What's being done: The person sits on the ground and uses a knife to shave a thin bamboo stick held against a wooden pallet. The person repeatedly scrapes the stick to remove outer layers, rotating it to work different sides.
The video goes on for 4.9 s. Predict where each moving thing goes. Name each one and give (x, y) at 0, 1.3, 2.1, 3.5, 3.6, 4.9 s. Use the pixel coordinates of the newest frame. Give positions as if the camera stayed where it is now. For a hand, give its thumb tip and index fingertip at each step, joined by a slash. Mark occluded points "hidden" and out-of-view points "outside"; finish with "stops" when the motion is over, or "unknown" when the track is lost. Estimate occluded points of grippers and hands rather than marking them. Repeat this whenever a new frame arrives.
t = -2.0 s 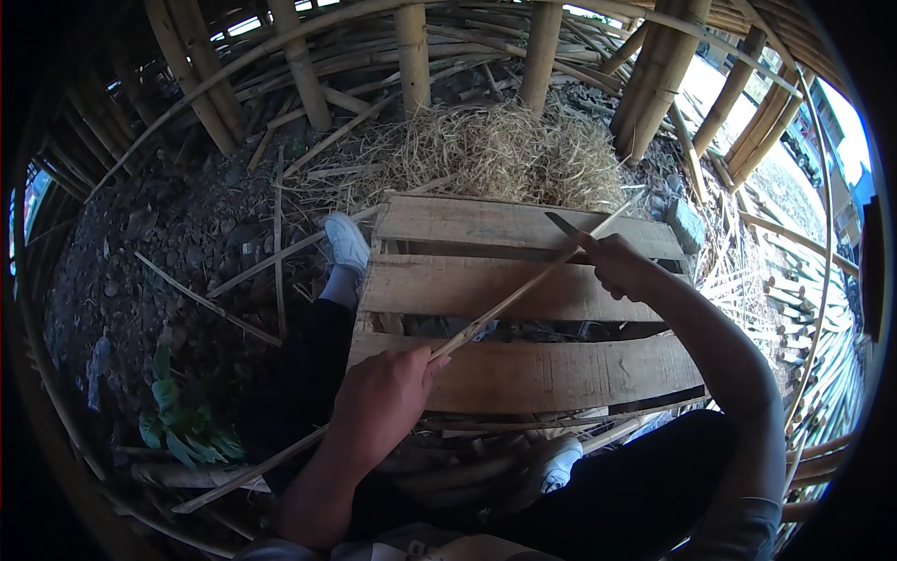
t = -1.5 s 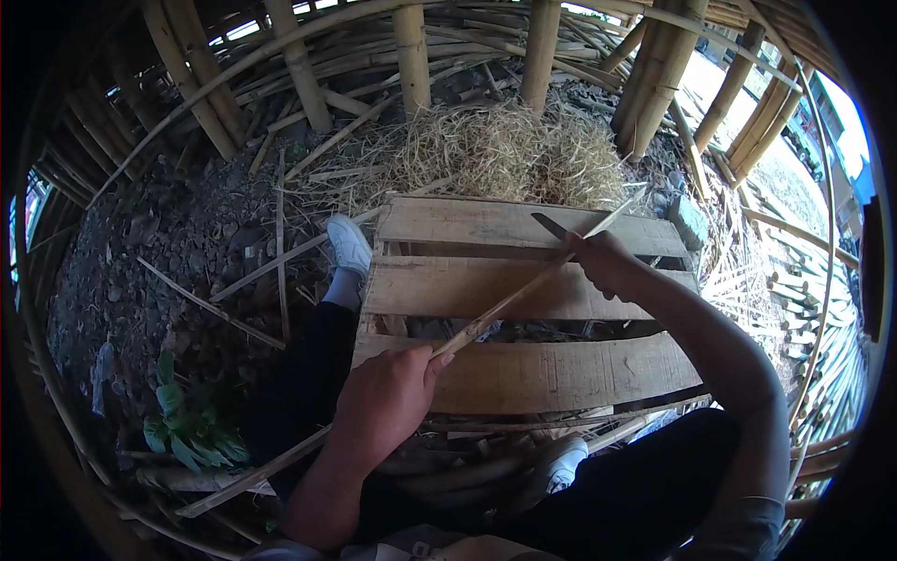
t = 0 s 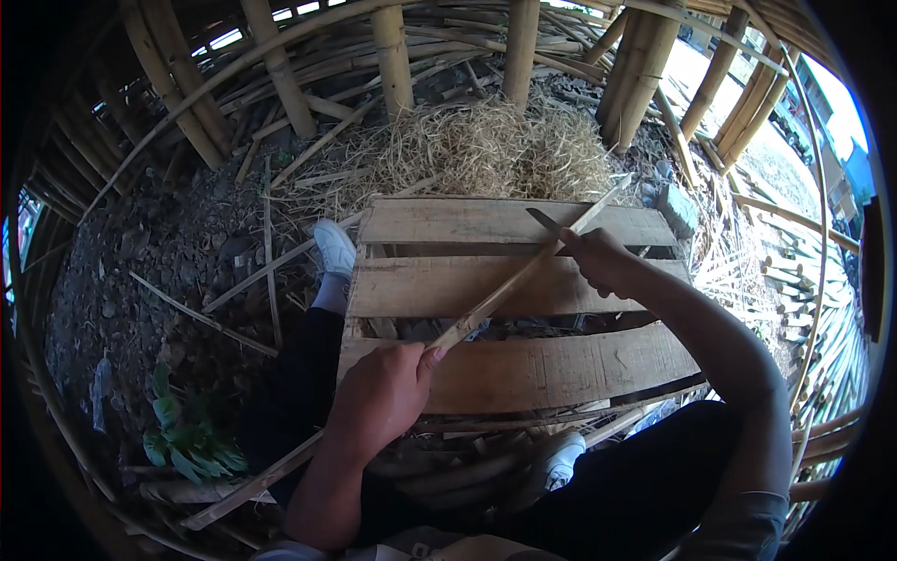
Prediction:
thin bamboo stick: (465, 324) (461, 329) (465, 326) (467, 329) (475, 325) (489, 313)
knife with pink handle: (558, 231) (521, 253) (531, 242) (510, 269) (525, 262) (552, 233)
left hand: (438, 352)/(416, 375) (442, 349)/(418, 373) (447, 348)/(422, 375) (449, 348)/(424, 370) (457, 344)/(432, 366) (428, 377)/(426, 353)
right hand: (560, 229)/(570, 264) (534, 245)/(553, 284) (536, 234)/(551, 280) (525, 258)/(530, 285) (530, 260)/(535, 286) (570, 249)/(572, 247)

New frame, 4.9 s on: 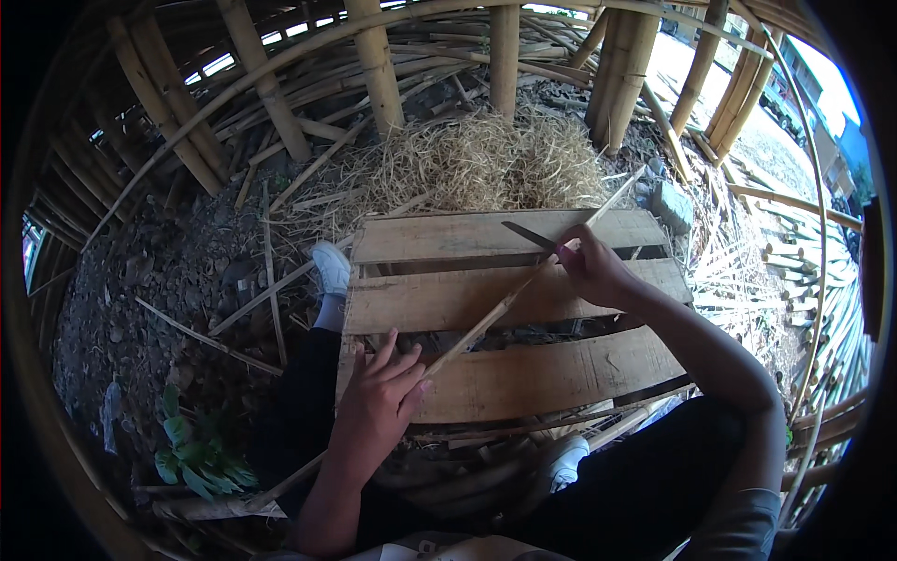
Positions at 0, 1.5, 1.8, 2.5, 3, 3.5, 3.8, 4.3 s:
thin bamboo stick: (484, 324) (484, 306) (481, 308) (477, 311) (482, 307) (483, 307) (478, 310) (486, 309)
knife with pink handle: (544, 243) (556, 228) (546, 241) (517, 264) (545, 242) (549, 235) (549, 234) (547, 245)
left hand: (426, 386)/(424, 364) (442, 352)/(438, 331) (437, 354)/(436, 334) stops
right hand: (562, 257)/(564, 255) (556, 238)/(568, 247) (563, 239)/(569, 248) (541, 254)/(553, 263) (559, 240)/(567, 250) (564, 237)/(572, 247) (554, 240)/(562, 251) (552, 241)/(566, 248)

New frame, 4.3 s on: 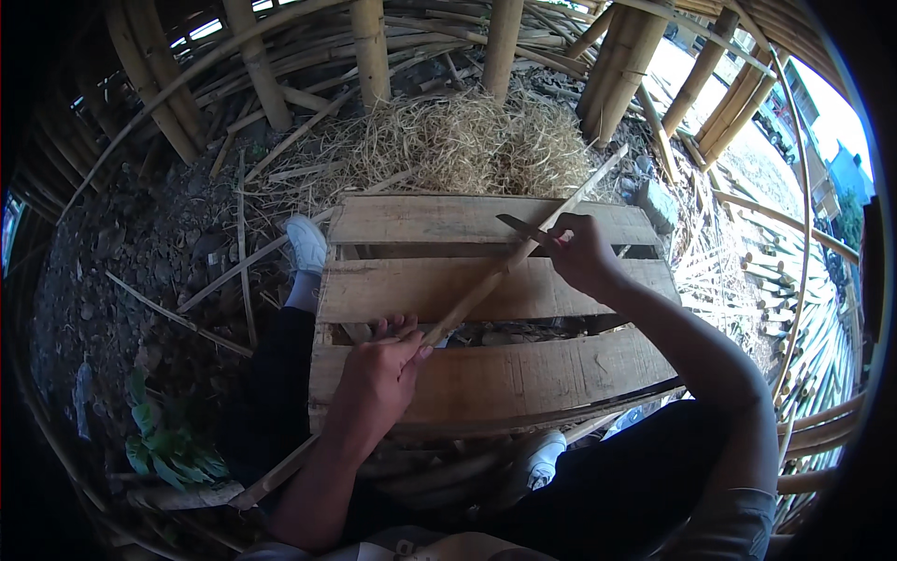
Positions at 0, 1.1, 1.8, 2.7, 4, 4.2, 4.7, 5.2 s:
thin bamboo stick: (471, 299) (471, 297) (469, 302) (473, 299) (474, 307) (478, 309) (487, 302) (490, 285)
knife with pink handle: (535, 234) (527, 232) (550, 219) (519, 249) (506, 226) (500, 234) (527, 153) (575, 200)
left hand: (421, 352)/(420, 330) (423, 351)/(422, 328) (424, 352)/(424, 330) (424, 352)/(421, 333) (432, 361)/(432, 343) (434, 362)/(436, 344) (436, 360)/(436, 338) (441, 342)/(438, 328)
right hand: (542, 230)/(555, 239) (551, 225)/(560, 233) (555, 236)/(564, 240) (536, 244)/(542, 262) (513, 249)/(543, 247) (504, 248)/(534, 245) (521, 181)/(543, 202) (555, 199)/(561, 234)

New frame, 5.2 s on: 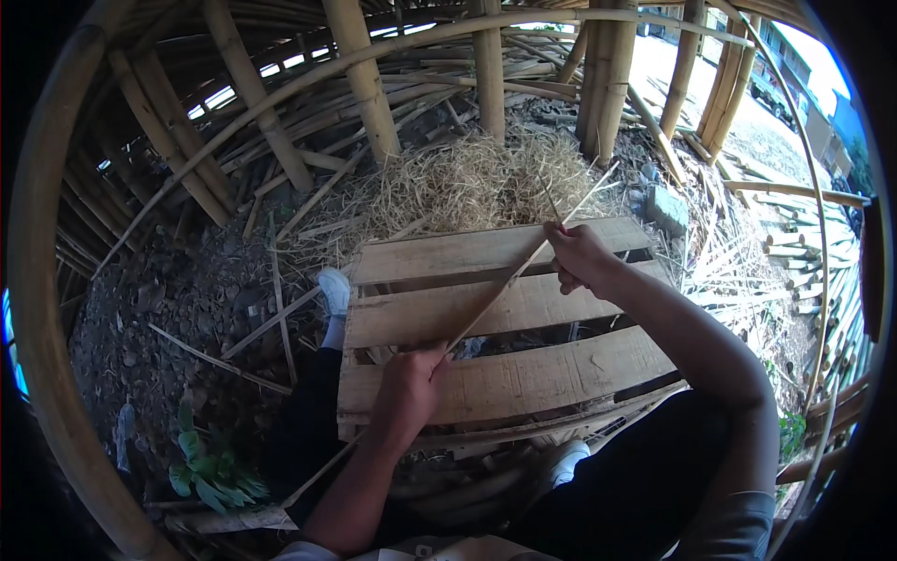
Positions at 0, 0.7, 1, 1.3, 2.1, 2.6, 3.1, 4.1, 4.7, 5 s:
thin bamboo stick: (486, 306) (432, 250) (422, 259) (432, 271) (418, 276) (407, 273) (414, 279) (417, 287) (485, 283) (528, 303)
knife with pink handle: (558, 220) (541, 275) (513, 301) (490, 309) (503, 317) (478, 294) (518, 231) (534, 313) (587, 228) (592, 220)
left hand: (448, 359)/(446, 348) (407, 308)/(405, 295) (400, 317)/(398, 302) (406, 326)/(406, 313) (397, 328)/(400, 314) (385, 334)/(385, 316) (390, 341)/(392, 323) (389, 350)/(389, 334) (451, 352)/(449, 331) (498, 366)/(498, 344)
right hand: (539, 223)/(550, 253) (549, 297)/(559, 295) (543, 323)/(519, 294) (529, 328)/(497, 312) (558, 314)/(522, 305) (529, 302)/(496, 286) (548, 257)/(531, 236) (580, 317)/(545, 314) (551, 251)/(568, 261) (548, 250)/(555, 253)

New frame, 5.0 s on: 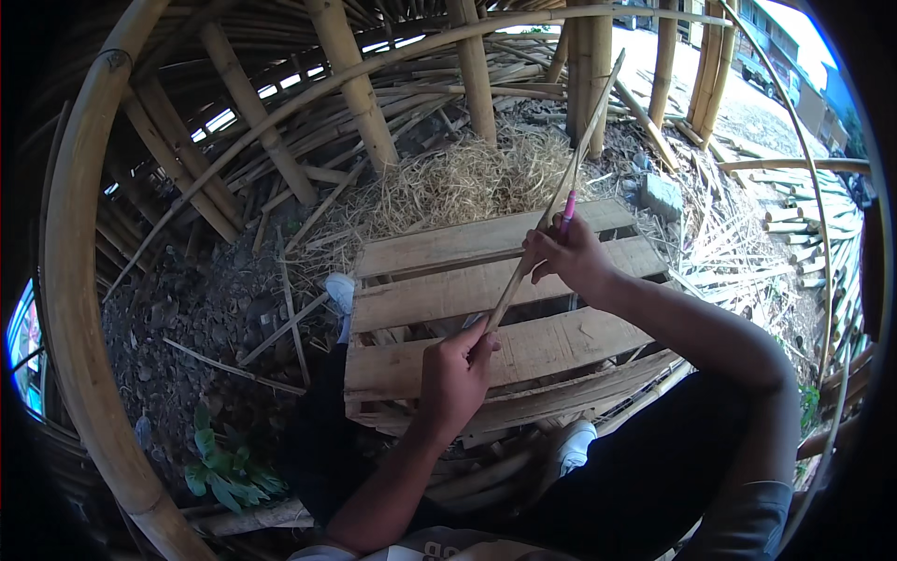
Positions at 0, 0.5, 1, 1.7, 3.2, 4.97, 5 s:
thin bamboo stick: (517, 279) (548, 272) (550, 201) (483, 159) (507, 323) (500, 301) (498, 301)
knife with pink handle: (570, 199) (621, 179) (566, 123) (660, 146) (540, 287) (588, 220) (584, 222)
left hand: (493, 339)/(492, 319) (485, 379)/(484, 370) (516, 370)/(499, 324) (374, 310)/(353, 265) (459, 397)/(457, 369) (438, 362)/(435, 346) (437, 363)/(434, 347)
right hand: (531, 230)/(540, 233) (581, 196)/(584, 196) (541, 177)/(537, 138) (657, 158)/(654, 165) (557, 277)/(550, 276) (597, 219)/(609, 233) (595, 220)/(609, 237)

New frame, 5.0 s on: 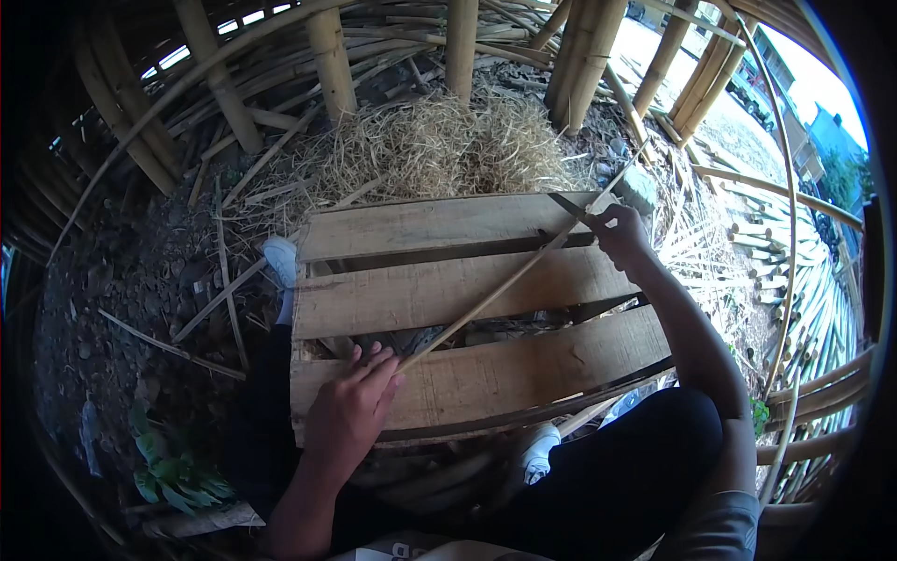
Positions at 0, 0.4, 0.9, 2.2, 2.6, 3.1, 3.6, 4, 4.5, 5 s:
thin bamboo stick: (479, 306) (486, 303) (486, 306) (520, 333) (469, 317) (466, 314) (456, 316) stops
knife with pink handle: (577, 213) (588, 208) (577, 218) (544, 231) (502, 243) (520, 216) (513, 218) (510, 218) (516, 210) (511, 216)
left hand: (402, 378)/(398, 357) (403, 374)/(399, 356) (405, 373)/(401, 353) (465, 423)/(477, 430) (419, 385)/(445, 395) (414, 385)/(444, 366) (406, 360)/(445, 363) (396, 356)/(418, 387) (402, 352)/(421, 381) (401, 350)/(419, 379)
right hand: (591, 213)/(602, 235) (587, 208)/(607, 240) (577, 219)/(594, 252) (546, 256)/(565, 269) (515, 241)/(530, 261) (532, 215)/(553, 248) (524, 215)/(551, 244) (521, 219)/(544, 257) (518, 214)/(544, 252) (521, 221)/(545, 257)

